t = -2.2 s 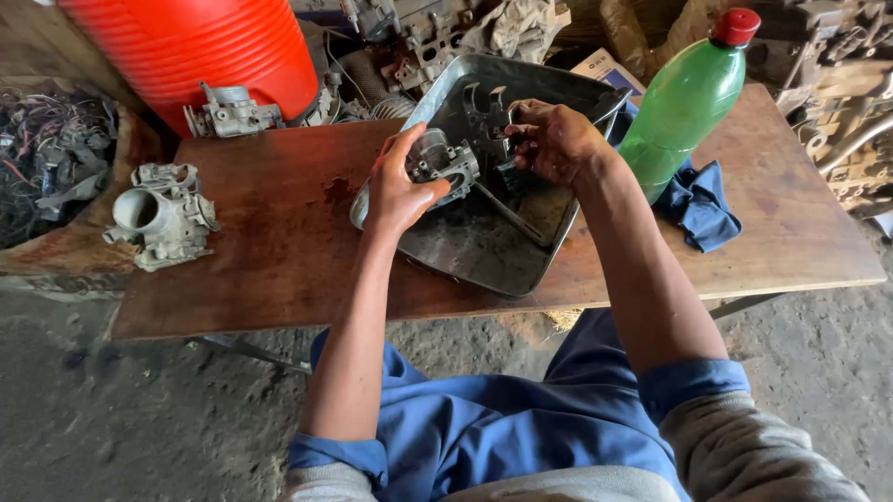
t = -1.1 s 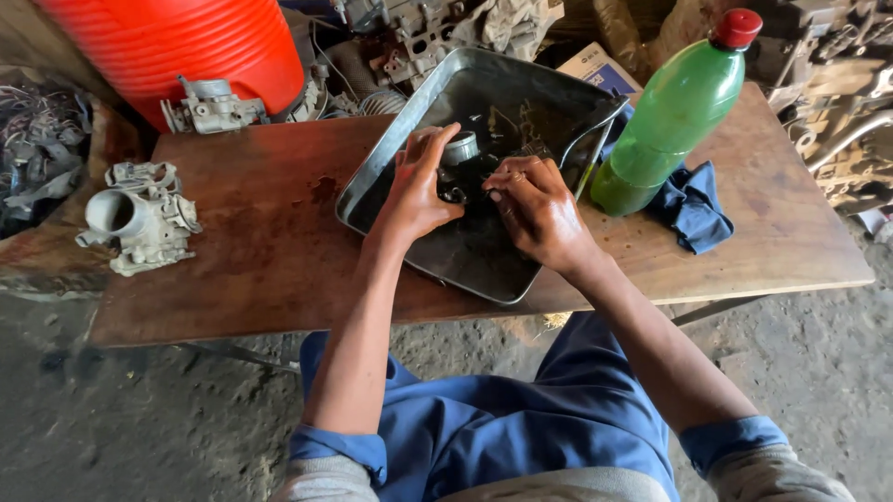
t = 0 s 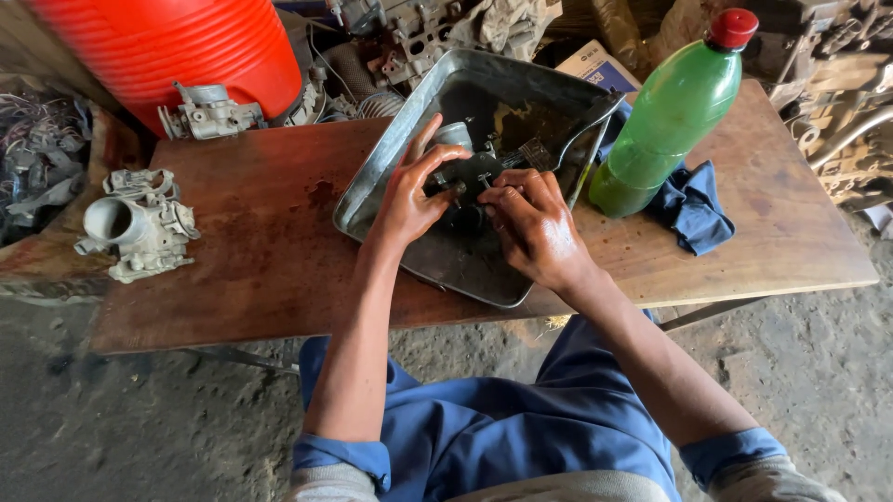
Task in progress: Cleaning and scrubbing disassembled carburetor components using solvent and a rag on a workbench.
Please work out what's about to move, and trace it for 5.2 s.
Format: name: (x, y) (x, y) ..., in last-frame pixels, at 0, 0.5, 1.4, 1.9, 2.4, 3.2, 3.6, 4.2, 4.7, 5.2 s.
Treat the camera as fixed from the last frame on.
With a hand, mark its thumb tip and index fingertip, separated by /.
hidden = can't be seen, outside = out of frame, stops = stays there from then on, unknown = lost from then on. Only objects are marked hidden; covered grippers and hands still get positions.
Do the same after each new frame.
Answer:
right hand: (489, 208)/(483, 199) (485, 209)/(478, 198) (514, 131)/(505, 121) (498, 135)/(491, 126) (475, 164)/(470, 150) (467, 168)/(475, 160) (471, 162)/(482, 154) (477, 164)/(488, 156) (475, 167)/(481, 156) (468, 166)/(484, 156)

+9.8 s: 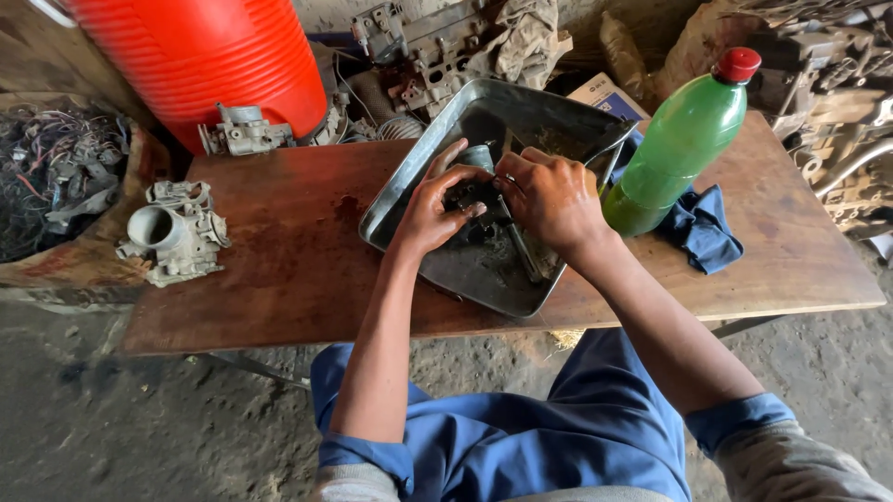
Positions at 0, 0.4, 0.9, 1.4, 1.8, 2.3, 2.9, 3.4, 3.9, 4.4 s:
left hand: (487, 209)/(488, 178) (487, 210)/(487, 177) (487, 210)/(487, 178) (478, 199)/(486, 179) (479, 204)/(489, 181) (480, 201)/(475, 187) (477, 203)/(469, 186) stops

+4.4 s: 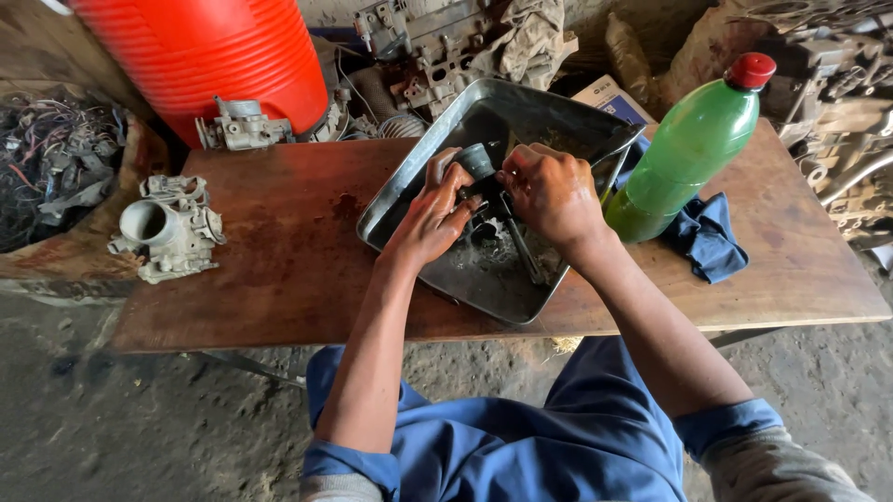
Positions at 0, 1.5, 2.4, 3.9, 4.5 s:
right hand: (504, 176)/(511, 176) (502, 165)/(510, 166) (506, 155)/(492, 149) (470, 183)/(462, 172) (466, 178)/(464, 177)

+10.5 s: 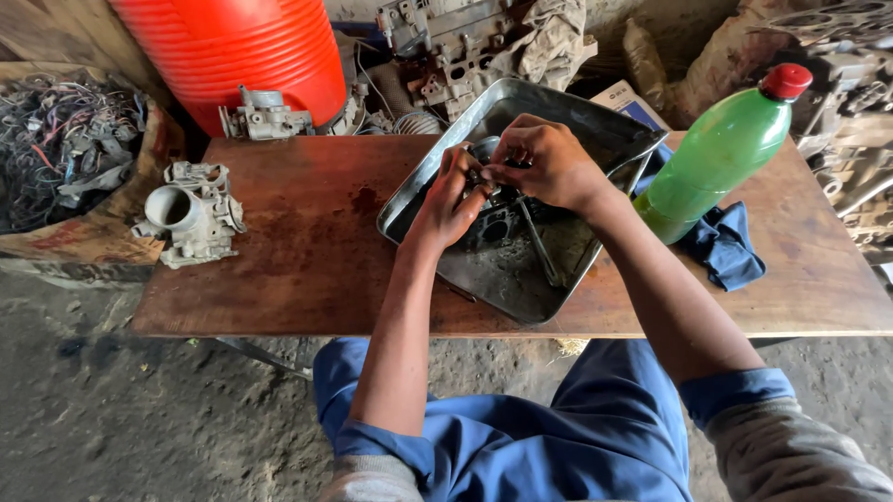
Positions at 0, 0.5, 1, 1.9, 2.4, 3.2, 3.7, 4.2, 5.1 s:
left hand: (490, 186)/(478, 178) (491, 186)/(478, 179) (491, 188)/(480, 177) (492, 186)/(479, 178) (490, 185)/(477, 179) (490, 188)/(479, 182) (489, 185)/(478, 178) (489, 184)/(478, 181) (510, 204)/(492, 153)

